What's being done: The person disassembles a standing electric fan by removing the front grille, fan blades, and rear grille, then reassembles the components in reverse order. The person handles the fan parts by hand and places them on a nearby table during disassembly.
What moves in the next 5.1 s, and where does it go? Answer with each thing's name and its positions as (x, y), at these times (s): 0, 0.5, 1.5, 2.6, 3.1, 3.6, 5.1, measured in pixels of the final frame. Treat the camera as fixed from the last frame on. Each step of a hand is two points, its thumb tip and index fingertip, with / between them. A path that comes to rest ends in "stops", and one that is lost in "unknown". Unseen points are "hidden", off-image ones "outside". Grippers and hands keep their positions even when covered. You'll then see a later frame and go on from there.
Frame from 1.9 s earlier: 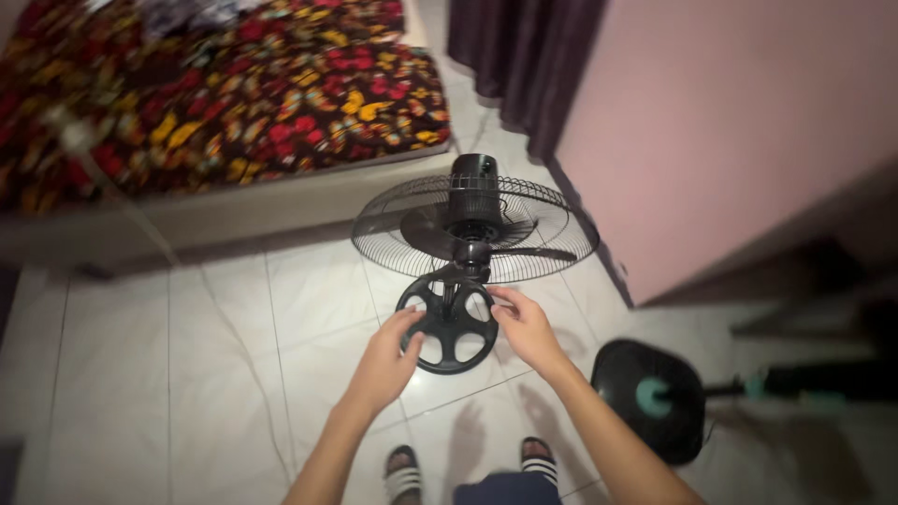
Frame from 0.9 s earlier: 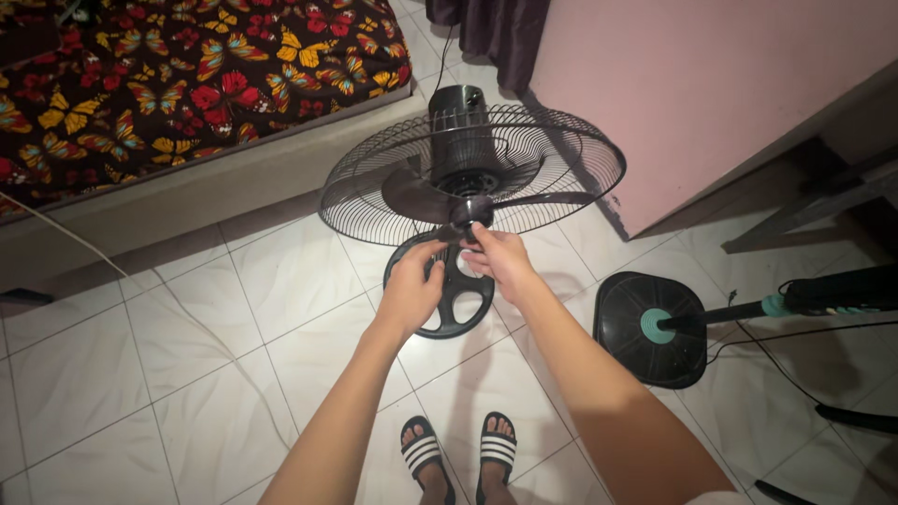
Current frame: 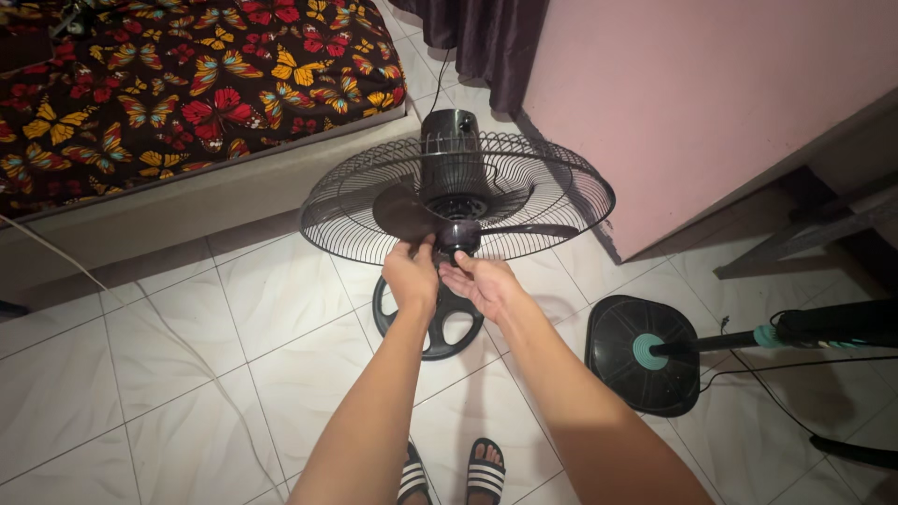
black fan blade: (457, 231) (458, 232) (468, 221) (482, 226) (469, 232) (459, 231) (468, 231)
black blade retaining knob: (460, 254) (458, 258) (460, 256) (480, 254) hidden hidden hidden
left hand: (429, 238)/(428, 236) (430, 239)/(429, 234) (443, 227)/(445, 226) (459, 231)/(465, 226) (463, 233)/(465, 228) (473, 241)/(473, 222) (480, 257)/(479, 227)

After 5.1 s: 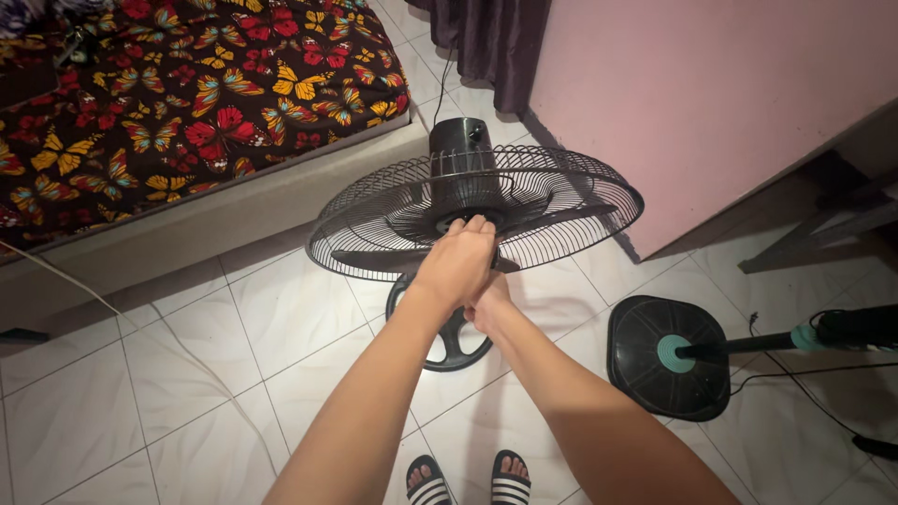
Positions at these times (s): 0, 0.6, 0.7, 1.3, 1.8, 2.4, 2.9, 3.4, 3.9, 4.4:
black fan blade: (473, 241) (464, 243) (463, 245) (470, 246) (477, 234) (476, 240) (481, 237) (489, 243) stops
black standing fan with wheel-shaped base: (469, 212) (458, 215) (458, 217) (467, 217) (471, 207) (471, 214) (474, 212) (482, 215) (497, 214) (489, 214)
left hand: (486, 267)/(485, 236) (483, 261)/(485, 240) (483, 257)/(486, 240) (497, 262)/(501, 242) (507, 241)/(504, 230) (511, 245)/(508, 244) (505, 249)/(504, 243) (514, 245)/(509, 238) (521, 241)/(515, 232) (513, 243)/(511, 232)
right hand: (465, 257)/(461, 273) (473, 256)/(467, 262) (471, 257)/(466, 261) (481, 262)/(471, 257) (486, 267)/(472, 262) (478, 269)/(460, 267) (486, 257)/(466, 254) (486, 256)/(475, 266) (492, 269)/(501, 276) (486, 265)/(489, 281)

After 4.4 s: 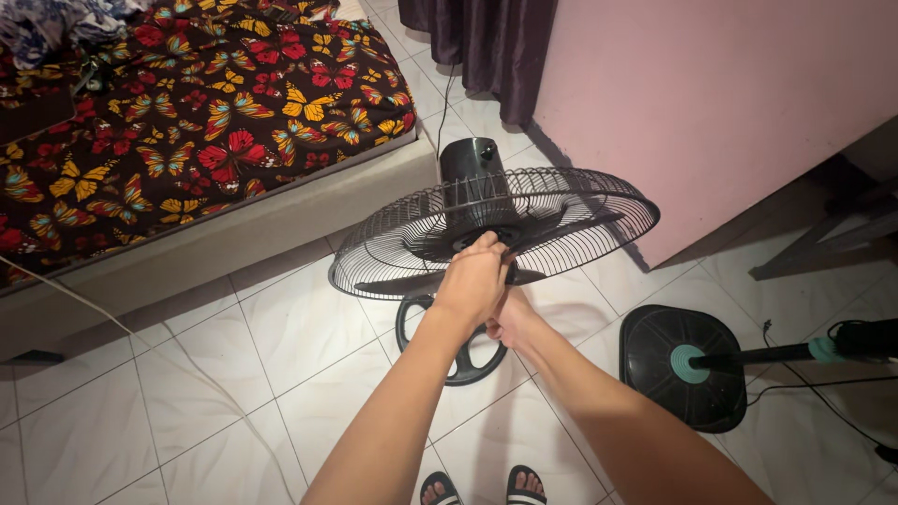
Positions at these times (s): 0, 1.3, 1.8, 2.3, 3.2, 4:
black fan blade: (485, 260) (500, 256) (494, 252) (490, 257) (463, 261) (469, 282)
black standing fan with wheel-shaped base: (484, 231) (502, 226) (497, 220) (489, 224) (464, 225) (472, 246)
left hand: (506, 260)/(505, 249) (528, 260)/(528, 249) (528, 255)/(523, 240) (525, 261)/(538, 243) (508, 254)/(517, 236) (506, 292)/(513, 240)
right hand: (483, 281)/(486, 297) (504, 276)/(495, 275) (490, 277)/(490, 288) (483, 284)/(484, 299) (473, 266)/(459, 270) (485, 331)/(494, 330)

